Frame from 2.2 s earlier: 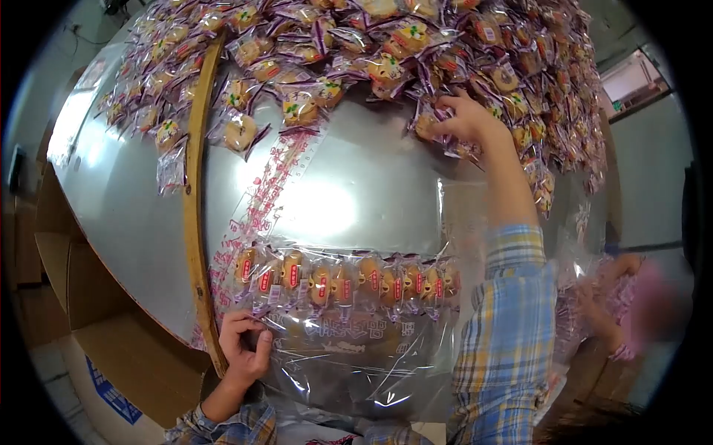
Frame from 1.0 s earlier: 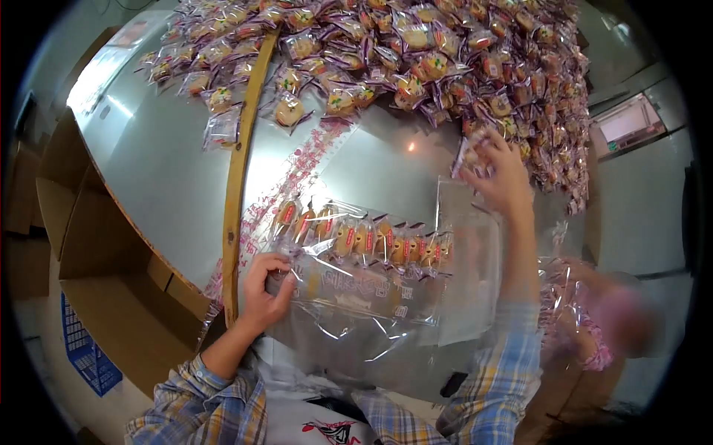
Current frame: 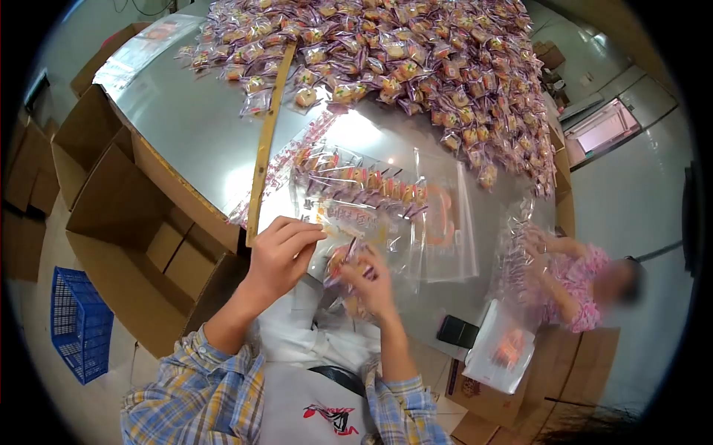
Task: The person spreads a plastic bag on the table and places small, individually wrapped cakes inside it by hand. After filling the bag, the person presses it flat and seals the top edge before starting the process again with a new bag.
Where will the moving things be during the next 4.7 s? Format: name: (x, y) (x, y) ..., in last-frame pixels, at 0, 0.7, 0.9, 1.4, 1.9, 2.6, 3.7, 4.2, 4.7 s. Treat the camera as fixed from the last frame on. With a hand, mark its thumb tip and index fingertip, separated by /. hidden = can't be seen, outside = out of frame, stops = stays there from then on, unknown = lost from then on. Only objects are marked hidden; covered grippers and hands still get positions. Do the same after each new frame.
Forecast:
handful of wrapped cakes: (351, 278) (366, 233) (377, 231) (389, 237) (383, 234) (381, 237) (369, 232) (367, 232) (362, 228)
left hand: (312, 240)/(321, 233) (308, 263)/(294, 222) (322, 264)/(310, 224) (301, 281)/(308, 241) (310, 283)/(312, 253) (308, 284)/(315, 260) (305, 285)/(310, 260) (302, 286)/(304, 262) (298, 226)/(289, 206)
right hand: (343, 274)/(347, 260) (362, 240)/(372, 221) (378, 240)/(388, 216) (363, 233)/(370, 215) (312, 248)/(331, 235) (338, 251)/(347, 226) (320, 246)/(335, 219) (373, 244)/(372, 225) (345, 245)/(354, 224)

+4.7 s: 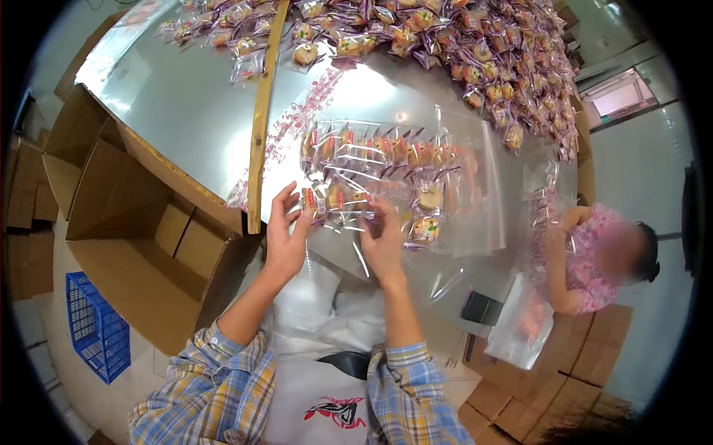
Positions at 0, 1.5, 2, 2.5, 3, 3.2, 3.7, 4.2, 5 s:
left hand: (305, 208)/(294, 183) (293, 178)/(297, 181) (295, 178)/(298, 181) (297, 178)/(299, 183) stops
right hand: (362, 222)/(372, 197) (379, 224)/(389, 190) (368, 217)/(390, 189) (381, 218)/(398, 192) (406, 224)/(396, 205) (399, 226)/(389, 207) (368, 235)/(374, 209) (377, 215)/(404, 191) (370, 223)/(392, 195)

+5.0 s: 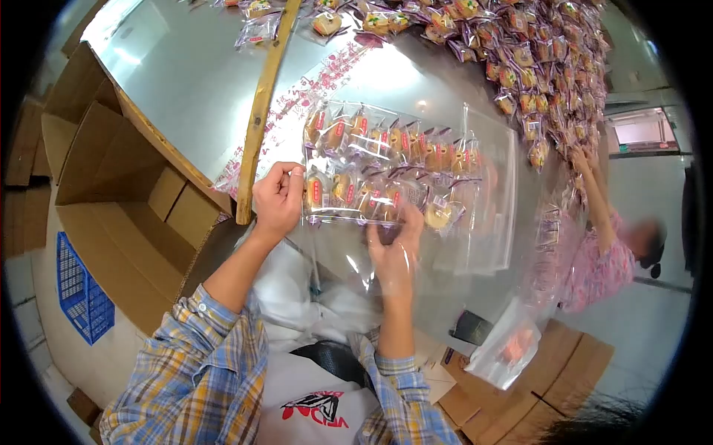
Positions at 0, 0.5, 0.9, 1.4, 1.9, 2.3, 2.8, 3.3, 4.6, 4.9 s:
left hand: (299, 170)/(300, 174) (294, 168)/(297, 172) (293, 169)/(296, 172) (292, 168)/(296, 171) (295, 168)/(297, 172) (294, 170)/(297, 172) (300, 211)/(294, 183) (305, 226)/(297, 184) (269, 209)/(273, 202) (285, 179)/(287, 182)
right hand: (371, 228)/(402, 201) (360, 226)/(388, 188) (381, 229)/(408, 201) (413, 231)/(440, 204) (411, 235)/(425, 219) (400, 229)/(428, 210) (402, 232)/(438, 213) (408, 226)/(430, 200) (414, 262)/(429, 247) (512, 224)/(544, 212)

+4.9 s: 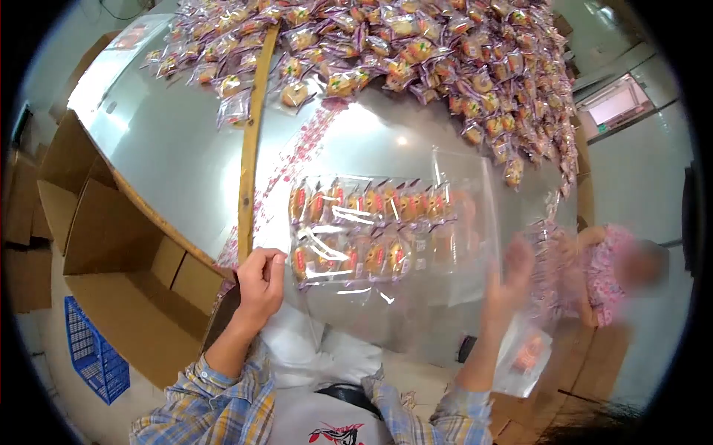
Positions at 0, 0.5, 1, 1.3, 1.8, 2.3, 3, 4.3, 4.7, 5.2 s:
clear plastic bag with rows of cakes: (368, 254) (366, 256) (362, 252) (366, 256) (362, 256) (363, 258) (378, 262) (369, 273) (361, 269) (359, 267)
handful of wrapped cakes: hidden (408, 59) (407, 75) (411, 80) (401, 85) (417, 82) (481, 265) (391, 317) (383, 314) (387, 309)
small cake in purple-edged wrapper: hidden hidden hidden hidden hidden hidden hidden (307, 300) (328, 313) (332, 320)
left hand: (279, 255)/(281, 257) (290, 267)/(287, 275) (292, 267)/(288, 274) (292, 267)/(288, 273) (293, 269)/(287, 275) (292, 267)/(289, 272) (386, 400)/(386, 387) (323, 307)/(306, 287) (342, 323)/(322, 295) (346, 329)/(327, 304)
right hand: (486, 258)/(516, 240) (402, 74)/(429, 21) (394, 81)/(408, 37) (399, 87)/(405, 57) (378, 99)/(405, 58) (401, 93)/(409, 66) (496, 258)/(505, 241) (376, 333)/(396, 304) (373, 334)/(409, 279) (377, 316)/(416, 289)

